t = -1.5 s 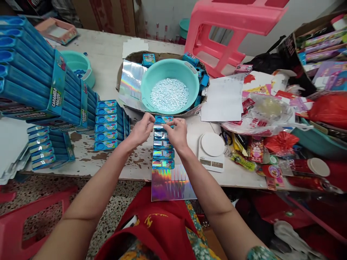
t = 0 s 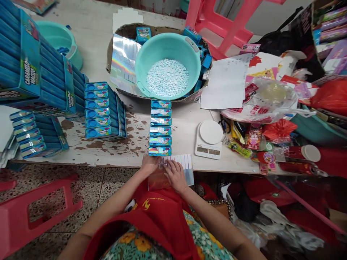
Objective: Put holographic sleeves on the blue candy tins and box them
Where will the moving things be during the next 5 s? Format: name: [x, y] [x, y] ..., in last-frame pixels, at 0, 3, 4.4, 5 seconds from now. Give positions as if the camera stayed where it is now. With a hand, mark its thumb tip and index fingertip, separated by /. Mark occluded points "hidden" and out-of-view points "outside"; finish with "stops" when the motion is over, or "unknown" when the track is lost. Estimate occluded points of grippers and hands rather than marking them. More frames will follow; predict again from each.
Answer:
holographic sticker sheet: [171, 172] [140, 178] [167, 171] [169, 174]
box of blue candy tins: [160, 128] [22, 186] outside outside
left hand: [161, 157]/[160, 159] outside/[19, 170] unknown
right hand: [167, 173]/[163, 166] [1, 173]/[32, 148] [173, 159]/[173, 152] [163, 164]/[163, 156]

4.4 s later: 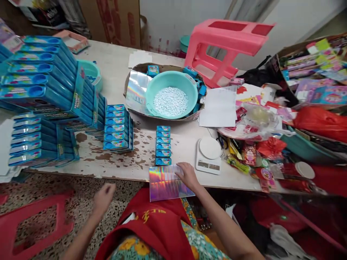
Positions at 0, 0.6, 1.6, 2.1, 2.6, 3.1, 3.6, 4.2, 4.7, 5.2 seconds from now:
holographic sticker strip: hidden hidden hidden hidden hidden hidden [162, 170] [161, 152] stops
right hand: [176, 172]/[176, 165] [167, 176]/[167, 169] [165, 164]/[166, 165] [165, 160]/[170, 158] [169, 171]/[170, 168] [160, 182]/[158, 178] [166, 169]/[166, 171] [165, 152]/[171, 151] [175, 154]/[176, 153] [153, 177]/[151, 169]

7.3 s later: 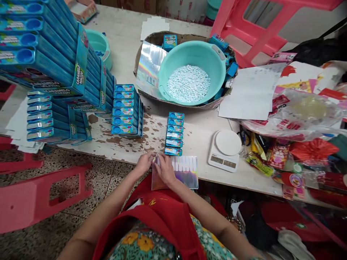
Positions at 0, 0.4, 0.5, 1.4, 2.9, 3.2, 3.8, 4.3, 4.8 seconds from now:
holographic sticker sheet: [175, 173] [174, 173] [172, 172] [170, 169] [166, 173] [166, 180] [170, 189] [182, 197] [179, 190]
holographic sticker strip: hidden [156, 166] [157, 166] [172, 127] [175, 128] stops
left hand: [153, 158]/[155, 157] [151, 156]/[154, 154] [151, 154]/[153, 153] [167, 127]/[167, 126] [144, 165]/[143, 160] [178, 189]/[180, 170] [185, 180]/[185, 179] [163, 175]/[160, 164] [168, 183]/[165, 161]
right hand: [158, 164]/[157, 155] [158, 168]/[156, 167] [160, 165]/[159, 167] [178, 127]/[180, 128] [185, 178]/[186, 173] [185, 183]/[185, 176] [189, 184]/[192, 178] [214, 190]/[212, 190] [216, 195]/[213, 197]

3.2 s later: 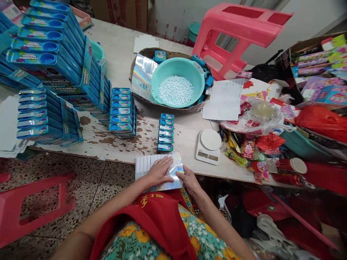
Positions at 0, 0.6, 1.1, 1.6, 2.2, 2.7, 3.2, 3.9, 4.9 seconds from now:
holographic sticker sheet: [159, 172] [164, 178] [175, 181] [173, 175] [168, 172] [160, 170] [166, 163] [168, 169] [169, 167]
left hand: [170, 179]/[171, 162] [176, 169]/[176, 170] [157, 165]/[154, 158] [163, 168]/[159, 152] [153, 157]/[151, 160] [144, 149]/[144, 150] [183, 154]/[183, 156] [180, 155]/[181, 156] [165, 128]/[166, 130]
right hand: [176, 172]/[176, 167] [180, 171]/[182, 166] [200, 171]/[198, 172] [201, 176]/[200, 178] [192, 160]/[190, 159] [179, 154]/[178, 152] [191, 154]/[188, 151] [188, 164]/[186, 157] [174, 127]/[174, 130]

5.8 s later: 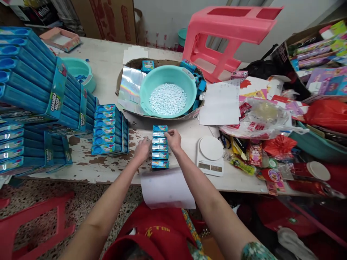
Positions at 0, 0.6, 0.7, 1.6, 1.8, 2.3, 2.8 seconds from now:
holographic sticker strip: hidden hidden hidden hidden [193, 184] [183, 166] [157, 132]
right hand: [168, 134]/[170, 134] [182, 178]/[183, 167] [182, 178]/[183, 168] [184, 183]/[183, 175] [192, 184]/[192, 183] [187, 165]/[190, 167] [161, 132]/[163, 133]

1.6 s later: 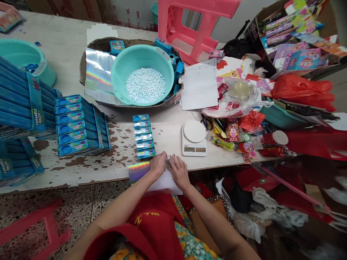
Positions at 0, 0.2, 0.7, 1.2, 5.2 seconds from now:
box of blue candy tins: [144, 136] [144, 136] [144, 136] [144, 136] outside
holographic sticker strip: hidden [178, 166] [166, 151] [136, 121] hidden
left hand: [164, 159]/[166, 157] [166, 160]/[167, 158] [164, 151]/[166, 154] [134, 121]/[134, 119] outside
right hand: [171, 167]/[169, 161] [177, 166]/[177, 166] [169, 150]/[173, 151] [140, 120]/[143, 121] outside

